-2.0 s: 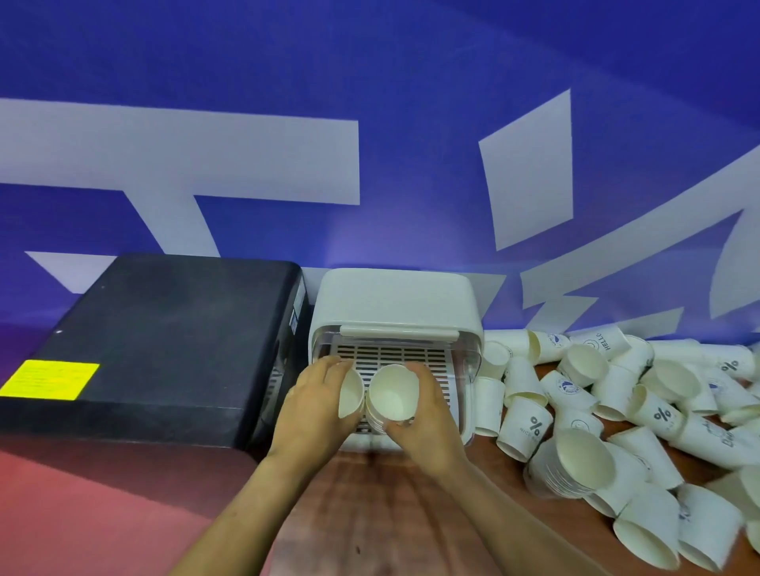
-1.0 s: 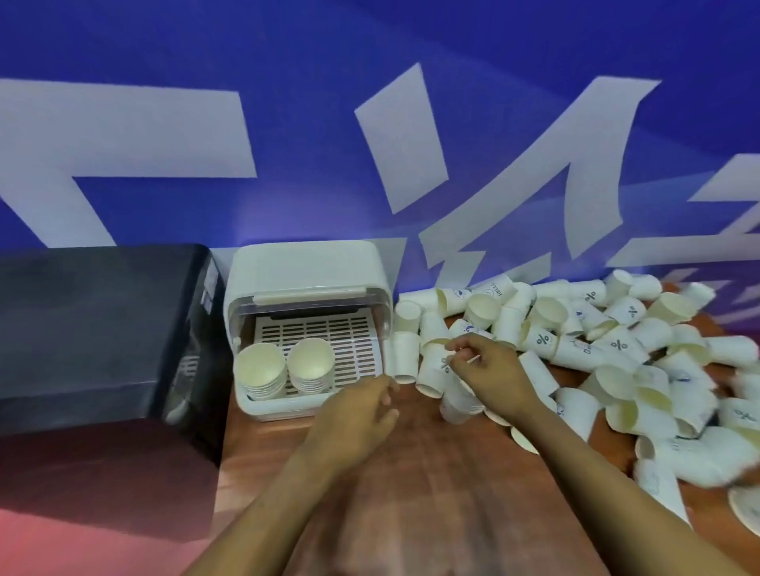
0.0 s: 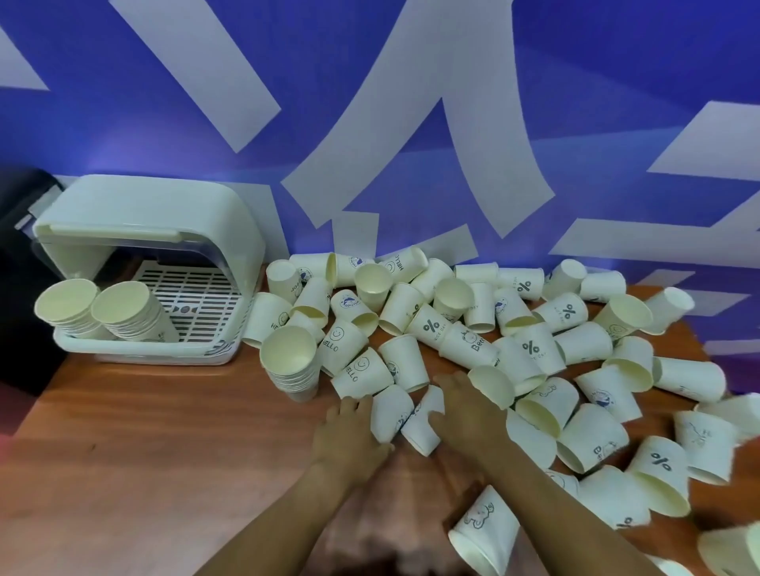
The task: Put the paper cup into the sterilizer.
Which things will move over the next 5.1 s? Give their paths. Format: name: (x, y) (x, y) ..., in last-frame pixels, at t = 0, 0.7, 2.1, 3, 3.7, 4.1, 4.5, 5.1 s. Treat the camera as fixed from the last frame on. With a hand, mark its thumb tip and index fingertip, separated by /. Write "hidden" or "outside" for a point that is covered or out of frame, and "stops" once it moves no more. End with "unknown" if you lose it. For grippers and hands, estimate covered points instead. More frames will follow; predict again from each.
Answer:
stack of white paper cups: (291, 362) (291, 362) (291, 362) (291, 362) (291, 362) (291, 362) (291, 362) (344, 367)
white paper cup: (391, 412) (374, 405) outside (45, 277) (90, 302) hidden hidden hidden
paper cup with blue logo: (424, 422) (426, 403) (65, 322) (80, 277) (120, 303) hidden hidden hidden
left hand: (395, 440)/(371, 392) (374, 421)/(359, 365) outside (25, 278)/(35, 232) (75, 306)/(77, 261) (53, 305)/(68, 271) (151, 402)/(175, 378) (325, 413)/(308, 418)
right hand: (431, 404)/(434, 371) (438, 397)/(440, 396) (8, 299)/(70, 270) (44, 289)/(68, 233) (79, 315)/(127, 266) (86, 335)/(118, 295) (200, 390)/(215, 377) (358, 387)/(362, 394)

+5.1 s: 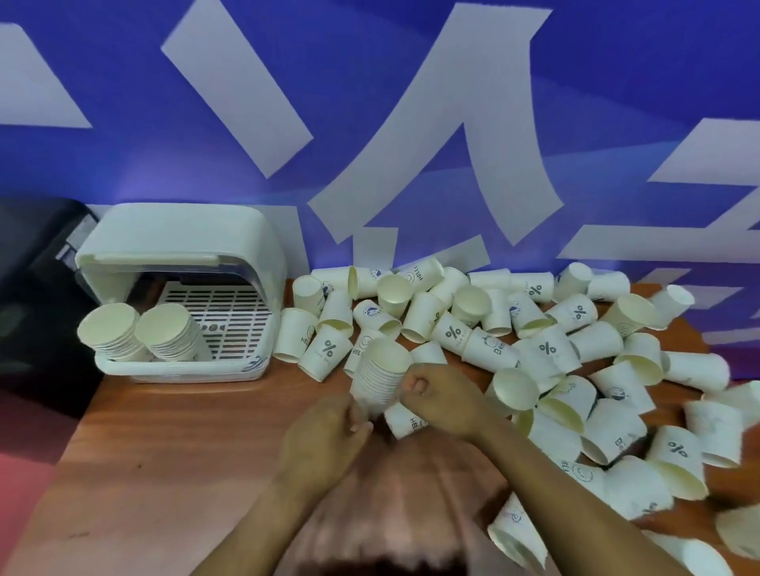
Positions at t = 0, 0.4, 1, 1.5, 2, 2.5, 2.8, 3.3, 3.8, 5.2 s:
stack of white paper cups: (379, 376) (393, 372) (408, 365) (410, 363) (396, 369) (366, 390) stops
paper cup with HELLO smiley: (405, 418) (405, 418) (405, 418) (405, 418) (405, 418) (405, 418) (405, 418) (458, 433) (448, 425) (106, 302)
paper cup with blue logo: (429, 357) (429, 357) (429, 357) (443, 366) (449, 372) (449, 368) (451, 370) (491, 362) (511, 363) (163, 308)
left hand: (372, 421)/(357, 426) (394, 405)/(379, 375) (420, 383)/(391, 339) (424, 369)/(393, 334) (409, 394)/(383, 339) (390, 419)/(354, 350) (399, 425)/(356, 347) (477, 437)/(458, 385) (468, 445)/(442, 388) (49, 325)/(39, 267)
right hand: (401, 395)/(406, 401) (466, 379)/(464, 381) (443, 373)/(447, 351) (440, 361)/(456, 335) (447, 367)/(466, 350) (448, 372)/(468, 364) (452, 375)/(471, 366) (489, 371)/(518, 367) (514, 374)/(542, 372) (126, 328)/(165, 274)

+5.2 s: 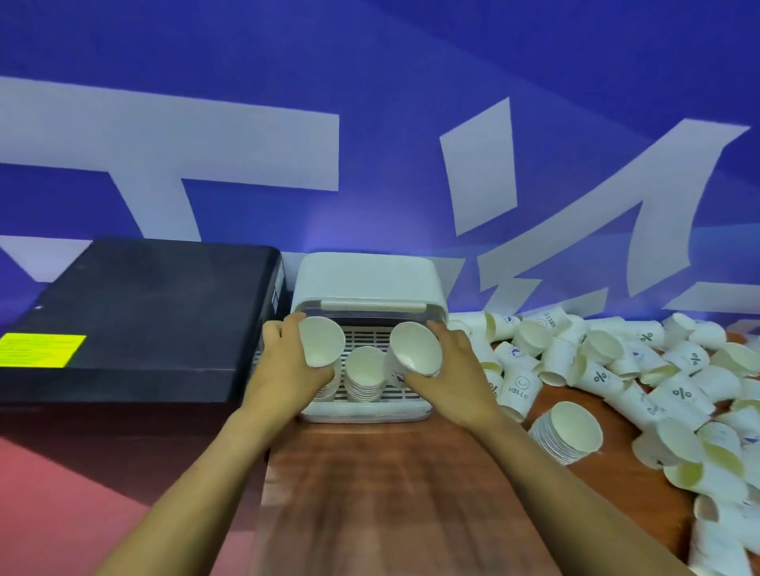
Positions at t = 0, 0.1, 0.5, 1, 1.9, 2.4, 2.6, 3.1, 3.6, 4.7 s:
paper cup with HELLO smiley: (321, 344) (316, 344) (319, 349) (324, 360) hidden hidden hidden hidden hidden hidden
paper cup with blue logo: (412, 353) (407, 352) (385, 348) (373, 358) hidden hidden hidden hidden hidden hidden
paper cup with animal drawing: (717, 550) (717, 550) (717, 550) (717, 550) (717, 550) (717, 550) (717, 550) (717, 550) (716, 547) (582, 394)
paper cup with HELLO smiley: (746, 525) (746, 525) (746, 525) (746, 525) (746, 525) (746, 525) (746, 525) (746, 525) (748, 521) (650, 391)
left hand: (331, 368)/(311, 314) (332, 366)/(309, 320) (336, 365)/(306, 321) (337, 384)/(308, 338) (493, 453)/(492, 434) (709, 567)/(686, 539) (717, 566)/(681, 533) outside/(695, 540) outside/(684, 543) (610, 410)/(562, 353)
right hand: (399, 372)/(419, 322) (394, 372)/(410, 325) (376, 370)/(396, 326) (362, 377)/(384, 337) (521, 476)/(514, 455) (755, 552)/(734, 530) outside outside outside/(753, 494) (666, 401)/(657, 347)

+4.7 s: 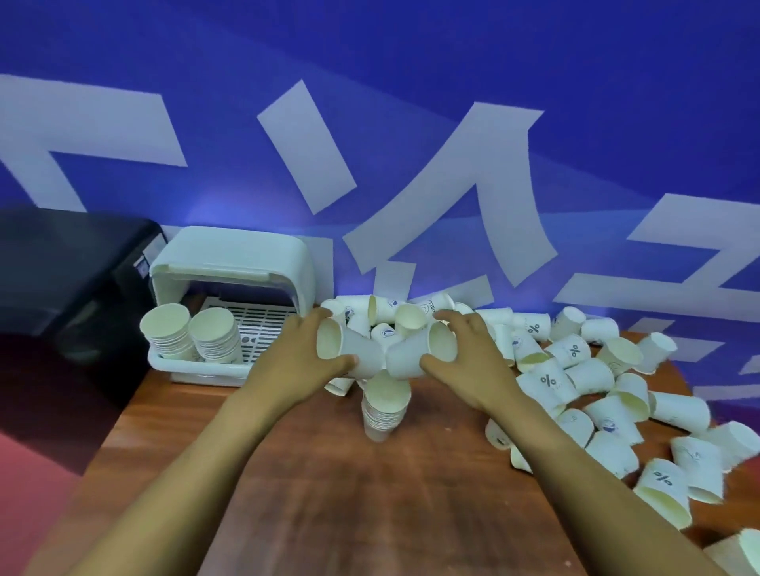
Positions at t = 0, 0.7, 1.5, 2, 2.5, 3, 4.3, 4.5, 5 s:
paper cup with animal drawing: (350, 348) (214, 335) (130, 291) (164, 311) (171, 320) hidden hidden hidden hidden
paper cup with HELLO smiley: (420, 350) (296, 317) (202, 302) (199, 310) (207, 324) hidden hidden hidden hidden
paper cup with HELLO smiley: (382, 369) (382, 369) (382, 369) (382, 369) (382, 369) (382, 369) (383, 377) (382, 379) (427, 375)
left hand: (356, 358)/(335, 310) (230, 317)/(227, 293) (139, 305)/(138, 255) (169, 323)/(169, 281) (175, 342)/(176, 293) (186, 331)/(199, 318) (368, 358)/(347, 332) (370, 360)/(349, 333) (364, 343)/(342, 313)
right hand: (422, 357)/(433, 311) (285, 315)/(314, 281) (183, 310)/(223, 273) (176, 315)/(208, 284) (191, 334)/(223, 303) (220, 346)/(235, 329) (382, 349)/(393, 370) (379, 355)/(389, 371) (409, 359)/(424, 364)

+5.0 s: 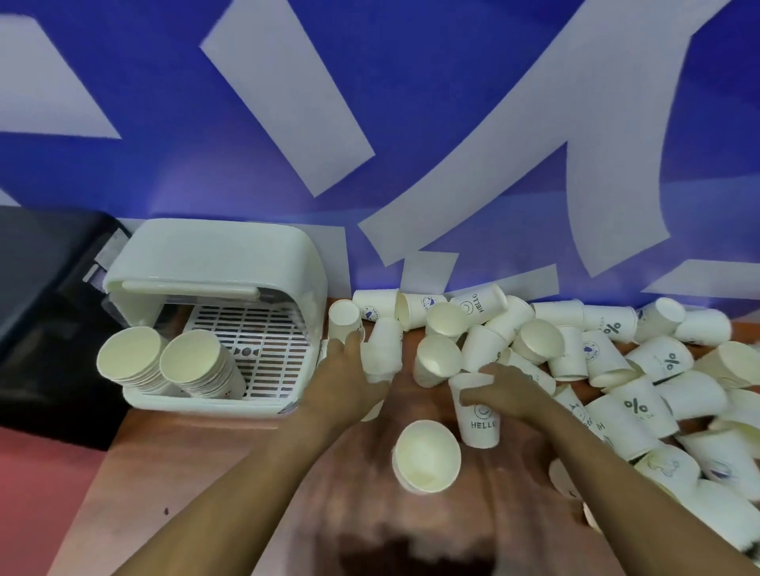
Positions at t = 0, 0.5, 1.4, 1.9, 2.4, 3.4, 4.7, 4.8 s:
paper cup with percent sign: (373, 392) (270, 356) (13, 350) (56, 338) (119, 350) hidden hidden hidden
paper cup with HELLO smiley: (476, 410) (439, 348) (175, 351) (186, 341) (199, 353) hidden hidden hidden
left hand: (392, 377)/(361, 330) (285, 385)/(269, 321) (39, 384)/(33, 312) (79, 363)/(67, 289) (128, 382)/(125, 315) (163, 358)/(174, 315) (400, 356)/(386, 319) (404, 358)/(388, 320)
right hand: (454, 398)/(471, 395) (408, 374)/(445, 314) (136, 397)/(168, 320) (133, 374)/(186, 308) (142, 387)/(193, 336) (206, 366)/(226, 338) (402, 370)/(417, 317) (404, 373)/(414, 321)

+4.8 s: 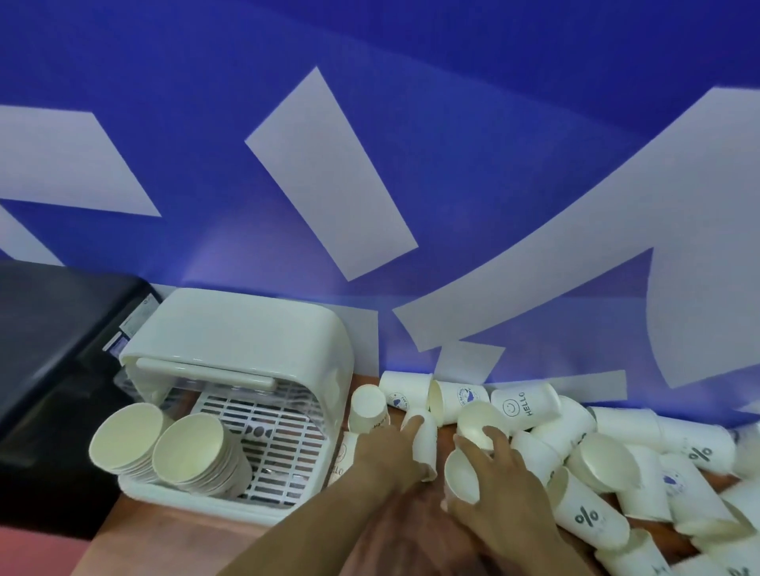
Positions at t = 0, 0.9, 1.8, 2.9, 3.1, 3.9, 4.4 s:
stack of white paper cups: (131, 442) (131, 442) (131, 442) (131, 442) (131, 442) (122, 446) (149, 429)
white paper cup: (420, 443) (389, 435) (58, 419) (116, 432) (133, 435) hidden hidden
paper cup with blue logo: (463, 475) (475, 467) (166, 452) (146, 449) (164, 449) hidden hidden
left hand: (434, 469)/(418, 414) (390, 466)/(387, 398) (45, 444)/(71, 363) (106, 452)/(130, 378) (120, 457)/(143, 383) (126, 503)/(118, 425) (158, 468)/(153, 416)
right hand: (434, 496)/(450, 425) (465, 480)/(477, 414) (146, 461)/(185, 385) (117, 460)/(165, 389) (129, 471)/(186, 399) (144, 503)/(220, 441) (177, 485)/(234, 433)

